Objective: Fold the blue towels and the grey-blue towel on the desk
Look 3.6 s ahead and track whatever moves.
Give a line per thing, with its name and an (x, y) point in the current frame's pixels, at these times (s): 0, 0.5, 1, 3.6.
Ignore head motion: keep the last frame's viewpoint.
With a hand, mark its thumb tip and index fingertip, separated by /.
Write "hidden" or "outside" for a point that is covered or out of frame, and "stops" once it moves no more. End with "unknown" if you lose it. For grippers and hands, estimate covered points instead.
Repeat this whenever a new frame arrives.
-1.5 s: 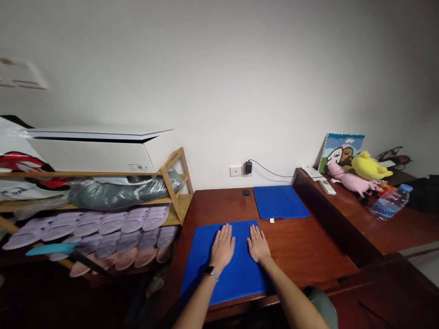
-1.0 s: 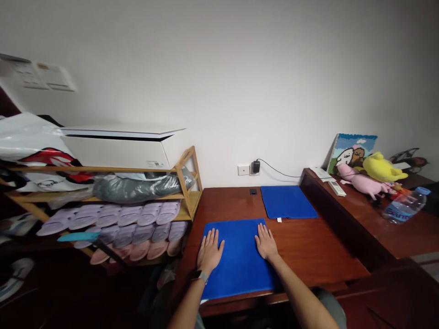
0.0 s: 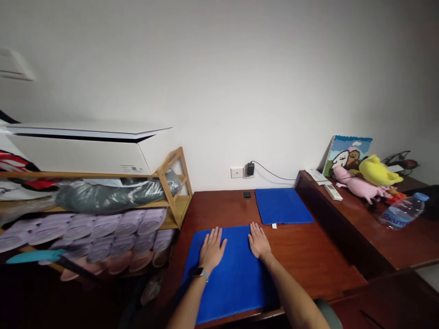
blue towel: (228, 272) (228, 272) (228, 272) (279, 297)
left hand: (224, 240)/(221, 229) (207, 243)/(202, 232) (240, 256)/(238, 242) unknown
right hand: (249, 234)/(251, 224) (250, 244)/(251, 232) (250, 246)/(252, 233) (351, 266)/(341, 259)

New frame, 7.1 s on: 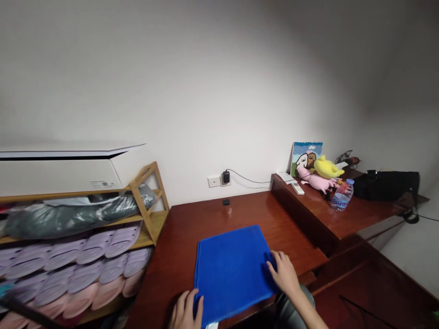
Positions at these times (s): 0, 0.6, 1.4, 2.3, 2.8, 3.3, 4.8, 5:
right hand: (267, 262)/(268, 252) (263, 256)/(264, 244) (252, 251)/(252, 241) (251, 235)/(251, 227) stops

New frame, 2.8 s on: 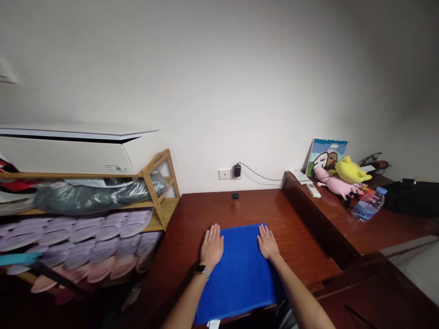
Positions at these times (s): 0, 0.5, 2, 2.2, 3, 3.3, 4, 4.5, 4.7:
left hand: (223, 237)/(222, 226) (229, 240)/(228, 230) (216, 245)/(213, 233) (246, 239)/(245, 227) (218, 241)/(217, 229) (235, 240)/(234, 228) (215, 244)/(213, 233) (234, 241)/(233, 228) (249, 241)/(249, 230)

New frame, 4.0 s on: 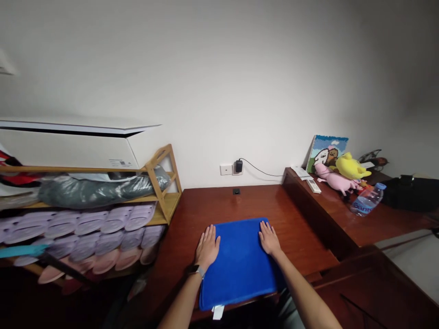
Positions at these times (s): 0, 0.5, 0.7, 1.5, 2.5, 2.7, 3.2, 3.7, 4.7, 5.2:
left hand: (218, 237)/(215, 227) (236, 235)/(235, 222) (251, 235)/(250, 224) (229, 234)/(226, 223) (222, 230)/(220, 221) (222, 231)/(220, 221) (248, 231)/(249, 221) (218, 233)/(215, 223) (225, 245)/(220, 232) (226, 245)/(222, 231)
right hand: (260, 233)/(260, 223) (260, 235)/(260, 225) (260, 235)/(260, 225) (257, 226)/(258, 218) (257, 222)/(258, 215) (256, 224)/(257, 215) stops

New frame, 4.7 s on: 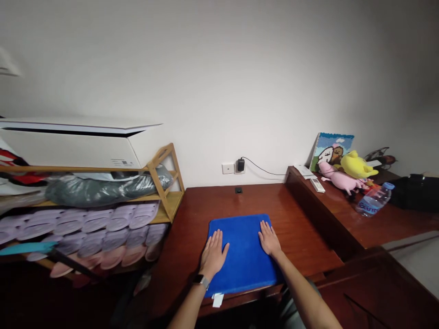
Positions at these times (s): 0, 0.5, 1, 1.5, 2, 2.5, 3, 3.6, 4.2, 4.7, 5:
left hand: (227, 243)/(222, 230) (228, 243)/(224, 229) (235, 254)/(231, 239) (225, 257)/(222, 241) (240, 271)/(238, 251) (218, 284)/(219, 263) (207, 298)/(213, 284) (202, 301)/(211, 293) (208, 300)/(212, 292) (209, 266)/(209, 261) (210, 252)/(209, 251)

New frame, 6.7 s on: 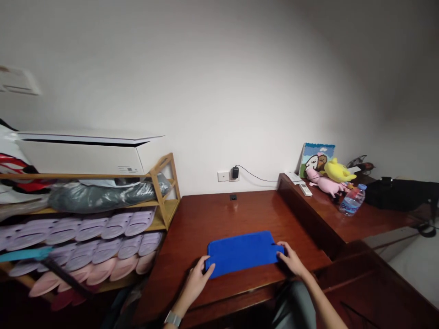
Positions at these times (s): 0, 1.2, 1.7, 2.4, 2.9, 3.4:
blue towel: (243, 253) (244, 268) (243, 268) (242, 238) (230, 195) (233, 246)
left hand: (212, 264)/(212, 260) (210, 298)/(208, 293) (216, 296)/(218, 279) (209, 239)/(208, 235) (196, 182)/(198, 183) (201, 281)/(208, 278)
right hand: (278, 251)/(277, 245) (285, 278)/(281, 271) (283, 283)/(273, 258) (281, 236)/(280, 229) (261, 189)/(264, 188) unknown

